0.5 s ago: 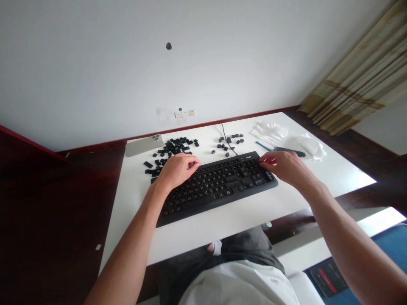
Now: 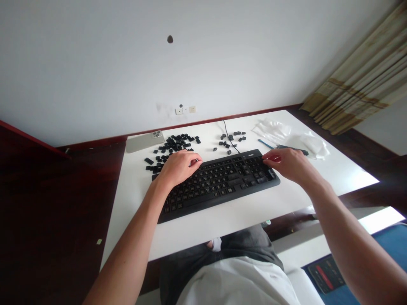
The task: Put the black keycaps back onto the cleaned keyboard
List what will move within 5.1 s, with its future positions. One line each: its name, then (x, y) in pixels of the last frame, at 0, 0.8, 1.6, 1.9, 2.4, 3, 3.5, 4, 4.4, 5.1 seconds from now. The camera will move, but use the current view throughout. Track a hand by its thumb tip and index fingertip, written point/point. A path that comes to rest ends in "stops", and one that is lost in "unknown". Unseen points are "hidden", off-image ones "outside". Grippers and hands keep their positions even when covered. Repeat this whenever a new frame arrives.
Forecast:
square black keycap: hidden hidden hidden hidden hidden hidden (196, 159) (206, 157) (209, 153) hidden
left hand: (200, 161)/(202, 165) (200, 162)/(203, 165) (200, 162)/(202, 165) (200, 163)/(202, 165) (201, 162)/(202, 165) (184, 153)/(184, 154) (180, 156)/(181, 156) (189, 162)/(188, 161) (188, 162)/(187, 161) (189, 155)/(188, 156)
right hand: (266, 160)/(264, 161) (265, 160)/(263, 162) (262, 160)/(265, 162) (261, 162)/(267, 163) (259, 163)/(275, 168) (263, 150)/(272, 160) (203, 154)/(196, 160) (209, 157)/(207, 156) (209, 154)/(208, 153) (209, 146)/(205, 146)

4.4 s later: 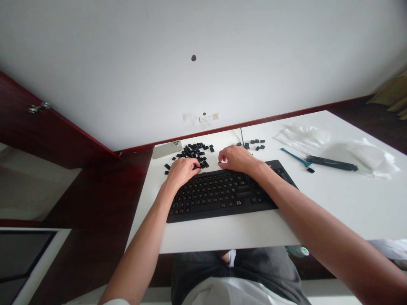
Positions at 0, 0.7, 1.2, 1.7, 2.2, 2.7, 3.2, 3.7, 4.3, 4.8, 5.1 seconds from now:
square black keycap: (221, 162) hidden hidden (218, 160) (263, 180) (260, 199) (261, 200) (260, 197) (261, 200) (259, 197) (256, 196)
left hand: (200, 170)/(199, 169) (200, 164)/(200, 164) (203, 158)/(202, 156) (202, 160)/(201, 161) (201, 163)/(201, 164) stops
right hand: (221, 162)/(221, 162) (220, 155)/(217, 155) (215, 158)/(213, 156) (220, 160)/(217, 160) (263, 182)/(265, 186) (264, 199)/(258, 199) (265, 200)/(259, 199) (267, 200)/(259, 197) (266, 199)/(260, 205) (263, 202)/(265, 213) (265, 201)/(265, 211)

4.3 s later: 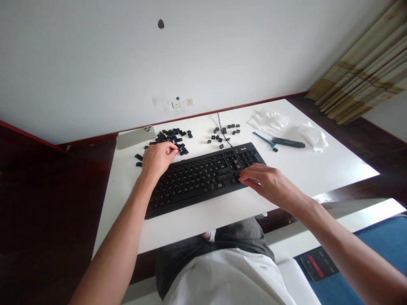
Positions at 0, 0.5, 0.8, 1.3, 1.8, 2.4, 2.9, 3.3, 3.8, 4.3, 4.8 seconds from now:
long black keycap: hidden hidden hidden hidden hidden (183, 152) (199, 147) (203, 144) stops
left hand: (177, 151)/(178, 151) (177, 151)/(178, 152) (176, 151)/(177, 151) (174, 149)/(175, 151) (172, 148)/(173, 149) (185, 153)/(186, 151) (198, 148)/(202, 146) (199, 147)/(202, 143) (195, 147)/(202, 141) (199, 150)/(201, 140) (199, 147)/(204, 142)
right hand: (244, 178)/(239, 185) (242, 181)/(243, 191) (243, 181)/(243, 189) (248, 188)/(237, 184) (248, 122)/(238, 124) (235, 122)/(229, 123) (239, 120)/(233, 120) (239, 121)/(233, 121) (238, 122)/(232, 122) stops

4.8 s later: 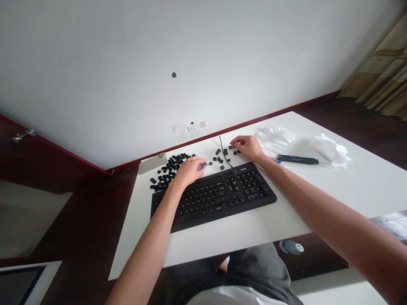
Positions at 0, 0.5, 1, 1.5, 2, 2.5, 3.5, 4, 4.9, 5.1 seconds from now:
long black keycap: (204, 165) (208, 166) (216, 175) (227, 184) (227, 185) (227, 185) (230, 185) stops
left hand: (202, 169)/(207, 164) (208, 169)/(207, 161) (219, 178)/(218, 172) (232, 189)/(230, 182) (231, 189)/(228, 183) (229, 190)/(228, 183) (229, 190)/(232, 182) (228, 190)/(228, 184) (228, 188)/(234, 178) (227, 189)/(232, 180)

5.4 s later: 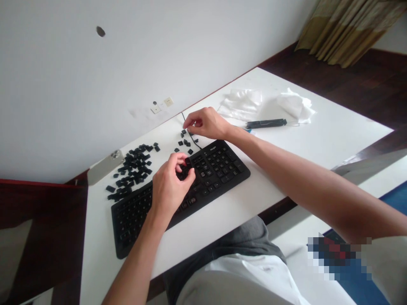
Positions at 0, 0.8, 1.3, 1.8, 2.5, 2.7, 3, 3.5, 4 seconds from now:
long black keycap: (189, 165) (170, 153) (204, 176) (198, 173) stops
left hand: (190, 169)/(188, 159) (176, 159)/(172, 148) (174, 162)/(183, 158) (190, 169)/(202, 167) (193, 170)/(204, 170) stops
right hand: (192, 129)/(185, 130) (172, 160)/(174, 152) (206, 178)/(208, 172) (200, 179)/(201, 176) (199, 179)/(201, 178) (199, 179)/(201, 179) (200, 178)/(202, 178) stops

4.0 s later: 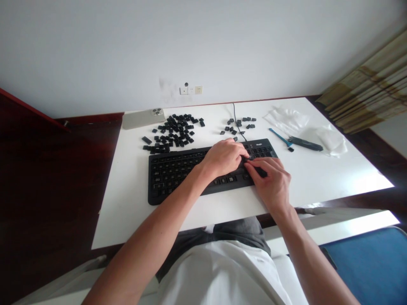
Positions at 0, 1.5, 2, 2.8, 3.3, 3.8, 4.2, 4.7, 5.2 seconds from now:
small black keycap: hidden hidden hidden (193, 137) (191, 141) (209, 136) (218, 137) (218, 137) (244, 114)
left hand: (238, 154)/(248, 159) (222, 138)/(226, 140) (194, 144)/(192, 149) (191, 146)/(195, 144) (192, 147)/(195, 148) (211, 134)/(210, 118) (219, 134)/(208, 104) (217, 132)/(211, 109) (192, 138)/(193, 135)
right hand: (248, 163)/(248, 166) (279, 133)/(271, 141) unknown

